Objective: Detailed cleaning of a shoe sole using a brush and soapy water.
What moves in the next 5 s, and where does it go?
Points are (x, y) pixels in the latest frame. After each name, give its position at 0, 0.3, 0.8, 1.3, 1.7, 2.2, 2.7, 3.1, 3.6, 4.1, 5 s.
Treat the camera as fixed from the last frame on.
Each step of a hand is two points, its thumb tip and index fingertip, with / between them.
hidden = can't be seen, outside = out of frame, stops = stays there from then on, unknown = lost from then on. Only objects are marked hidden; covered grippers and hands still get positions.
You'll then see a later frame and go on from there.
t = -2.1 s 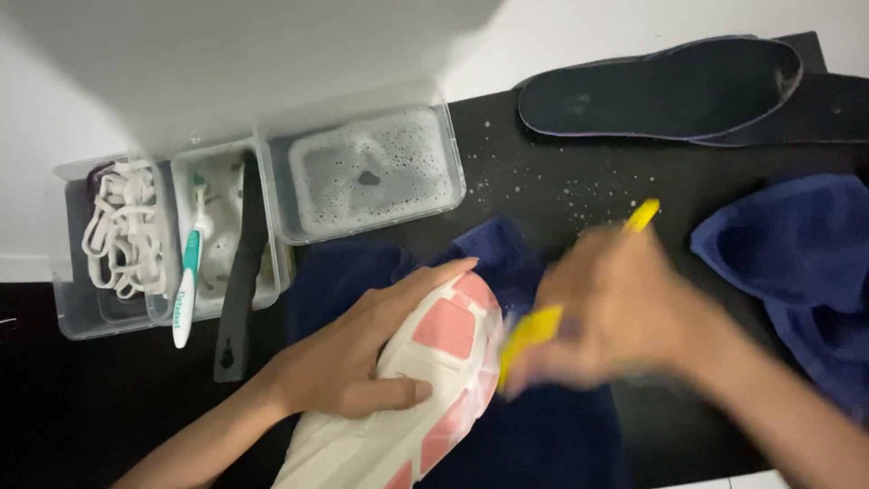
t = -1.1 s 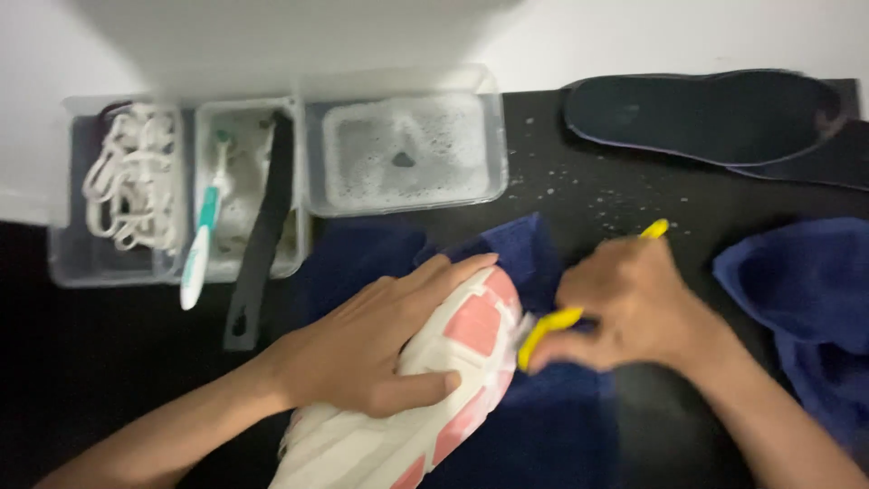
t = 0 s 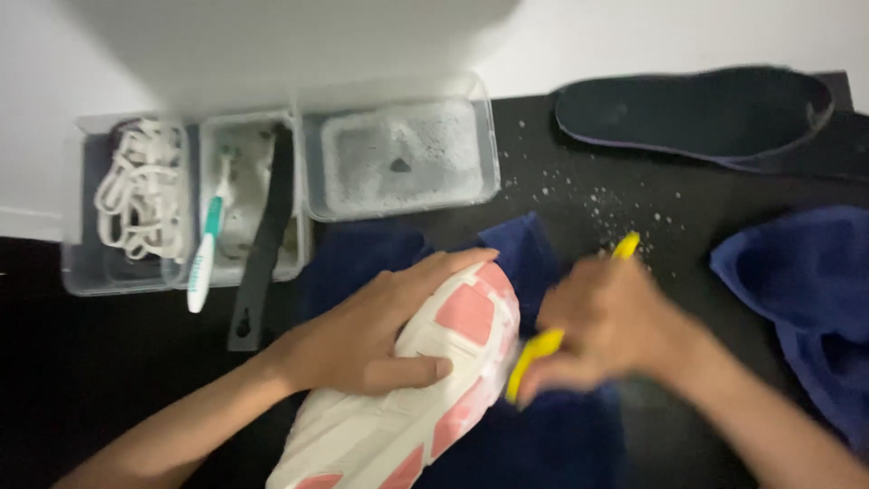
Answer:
yellow scrub brush: (570, 321) (573, 300) (563, 313) (575, 342) (576, 316) (605, 270) (580, 312) (575, 333) (592, 284) (590, 291) (559, 319)
right hand: (518, 402)/(570, 339) (525, 301)/(574, 322) (508, 321)/(551, 347) (511, 362)/(554, 384) (521, 339)/(550, 353) (550, 270)/(586, 305) (527, 326)/(568, 350) (509, 363)/(550, 375) (548, 288)/(563, 303) (550, 284)/(560, 299) (511, 333)/(536, 340)

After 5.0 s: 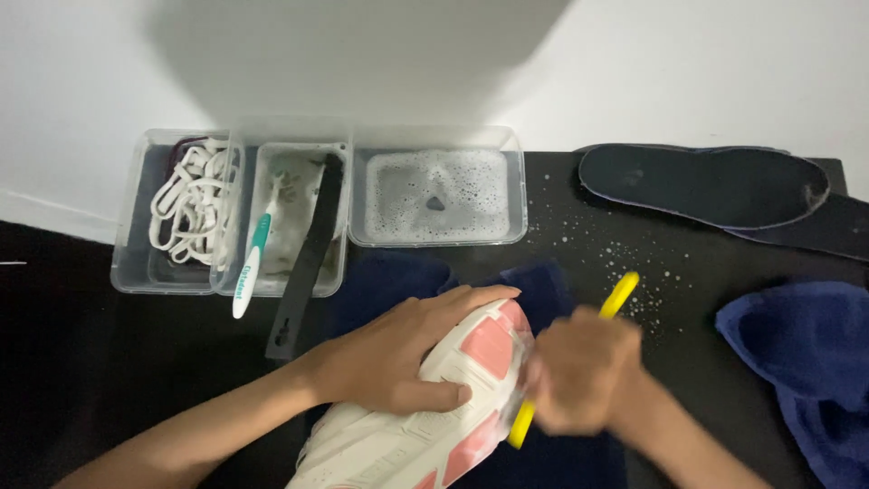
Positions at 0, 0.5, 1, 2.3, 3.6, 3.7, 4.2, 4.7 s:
yellow scrub brush: (573, 360) (606, 320) (589, 352) (622, 305) (593, 334) (613, 316) (605, 321) (593, 343)
left hand: (461, 395)/(515, 291) (466, 395)/(516, 292) (464, 400)/(521, 297) (461, 397)/(518, 291) (470, 412)/(523, 319) (470, 411)/(526, 321) (469, 408)/(525, 319) (467, 415)/(523, 319)
right hand: (529, 369)/(549, 379) (563, 305)/(585, 345) (538, 357)/(569, 384) (586, 289)/(606, 329) (560, 339)/(581, 358) (578, 314)/(611, 347) (572, 318)/(595, 347) (562, 353)/(575, 365)

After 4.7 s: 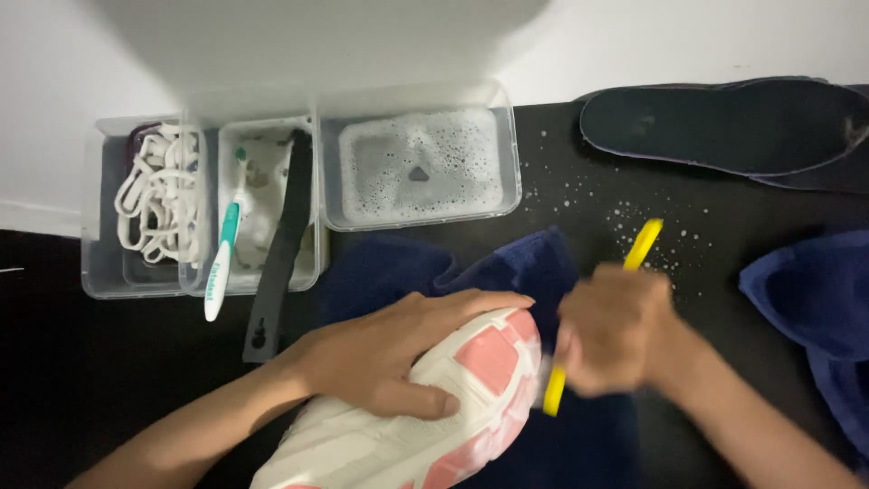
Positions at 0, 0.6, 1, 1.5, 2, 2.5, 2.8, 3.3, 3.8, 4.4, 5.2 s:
yellow scrub brush: (599, 316) (604, 305) (610, 291) (614, 288) (607, 296) (598, 317) (602, 311) (589, 336) (606, 315) (597, 318) (601, 321)
right hand: (564, 330)/(580, 340) (560, 315)/(587, 334) (561, 306)/(593, 326) (566, 291)/(609, 323) (564, 301)/(602, 328) (553, 331)/(582, 350) (562, 320)/(589, 339) (542, 355)/(584, 378) (559, 327)/(586, 347) (553, 342)/(583, 355) (550, 353)/(574, 357)

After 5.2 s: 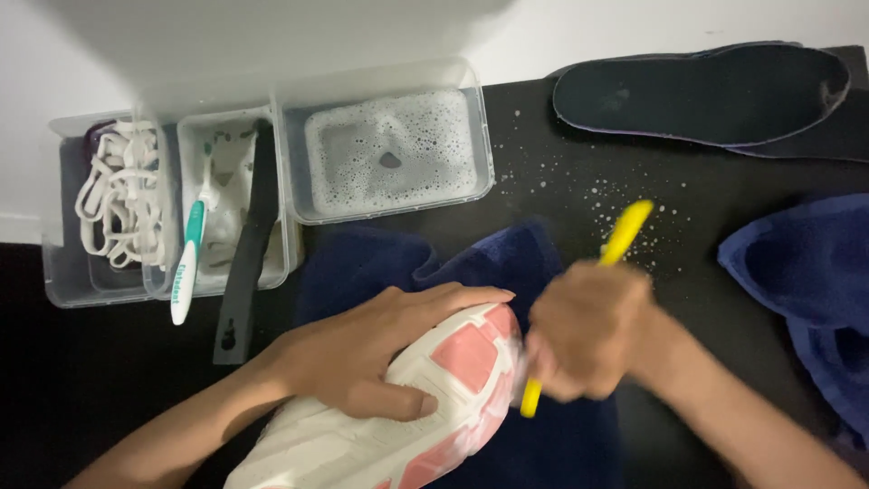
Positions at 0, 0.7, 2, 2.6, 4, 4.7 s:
yellow scrub brush: (582, 308) (586, 278) (586, 290) (598, 279) (591, 306) (583, 295)
left hand: (425, 406)/(502, 295) (425, 405)/(504, 295) (423, 407)/(504, 301) (425, 408)/(506, 302) (427, 389)/(499, 289) (437, 398)/(501, 292)
right hand: (532, 343)/(557, 346) (542, 276)/(576, 306) (537, 311)/(575, 329) (546, 298)/(578, 317) (547, 332)/(580, 349) (542, 315)/(569, 329)

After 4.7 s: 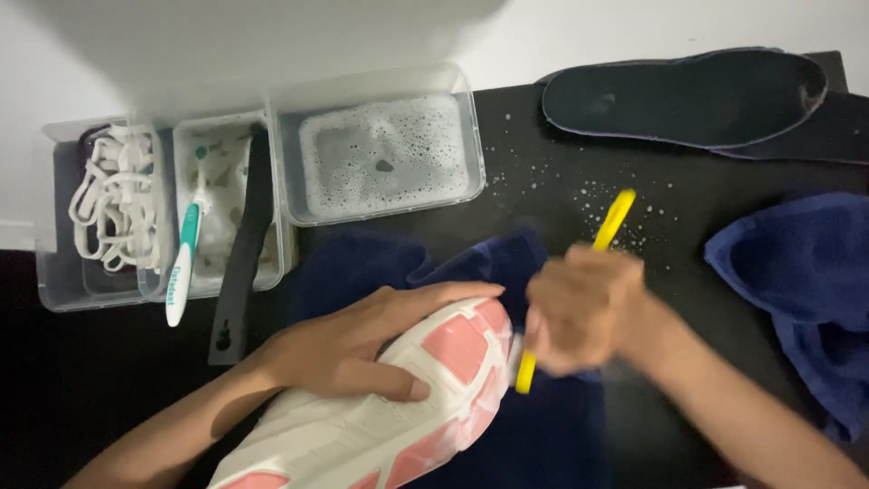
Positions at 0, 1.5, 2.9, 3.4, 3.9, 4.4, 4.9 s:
yellow scrub brush: (573, 291) (644, 245) (560, 313) (579, 333) (592, 307) (595, 315) (594, 321)
right hand: (532, 311)/(560, 325) (618, 224)/(657, 277) (516, 333)/(540, 337) (519, 339)/(557, 364) (533, 294)/(577, 345) (528, 311)/(565, 352) (527, 316)/(564, 352)

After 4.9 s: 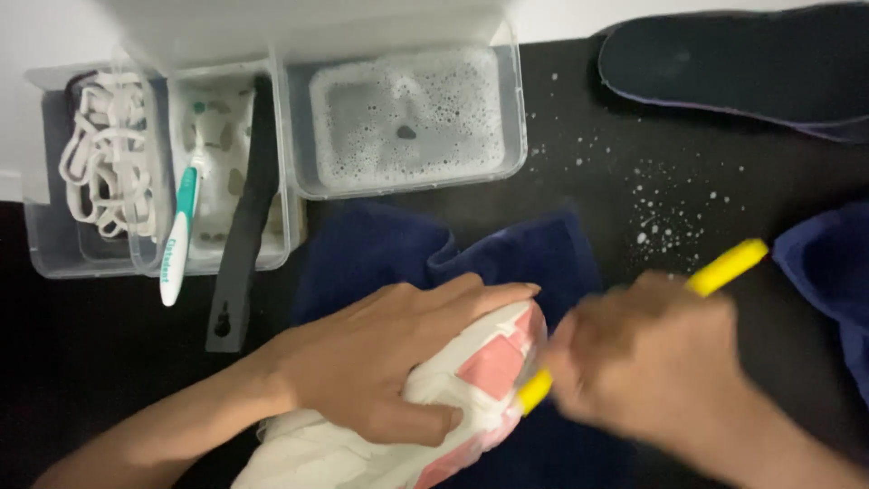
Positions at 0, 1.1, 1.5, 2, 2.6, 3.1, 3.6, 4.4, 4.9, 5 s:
white sneaker with pink sole patches: (394, 420) (388, 422) (373, 425) (377, 422) (388, 411) (405, 409) (383, 437) (350, 458) (362, 448) (360, 449)
yellow scrub brush: (639, 327) (626, 331) (645, 261) (629, 289) (657, 260) outside (657, 371) (550, 406) (589, 390) (584, 390)
navy blue towel: (486, 364) (486, 364) (486, 364) (486, 364) (486, 364) (486, 364) (486, 364) (490, 331) (520, 316) (518, 320)
left hand: (450, 420)/(528, 287) (450, 413)/(524, 290) (449, 402)/(523, 284) (442, 402)/(523, 283) (451, 401)/(524, 282) (442, 395)/(527, 280) (430, 414)/(509, 252) (454, 420)/(484, 215) (441, 404)/(457, 205) (440, 409)/(459, 199)
right hand: (561, 315)/(600, 358) (554, 322)/(599, 364) (597, 251)/(623, 290) (602, 291)/(607, 311) (603, 253)/(641, 299) outside (600, 370)/(616, 310) (456, 459)/(526, 277) (532, 349)/(579, 288) (527, 362)/(571, 296)

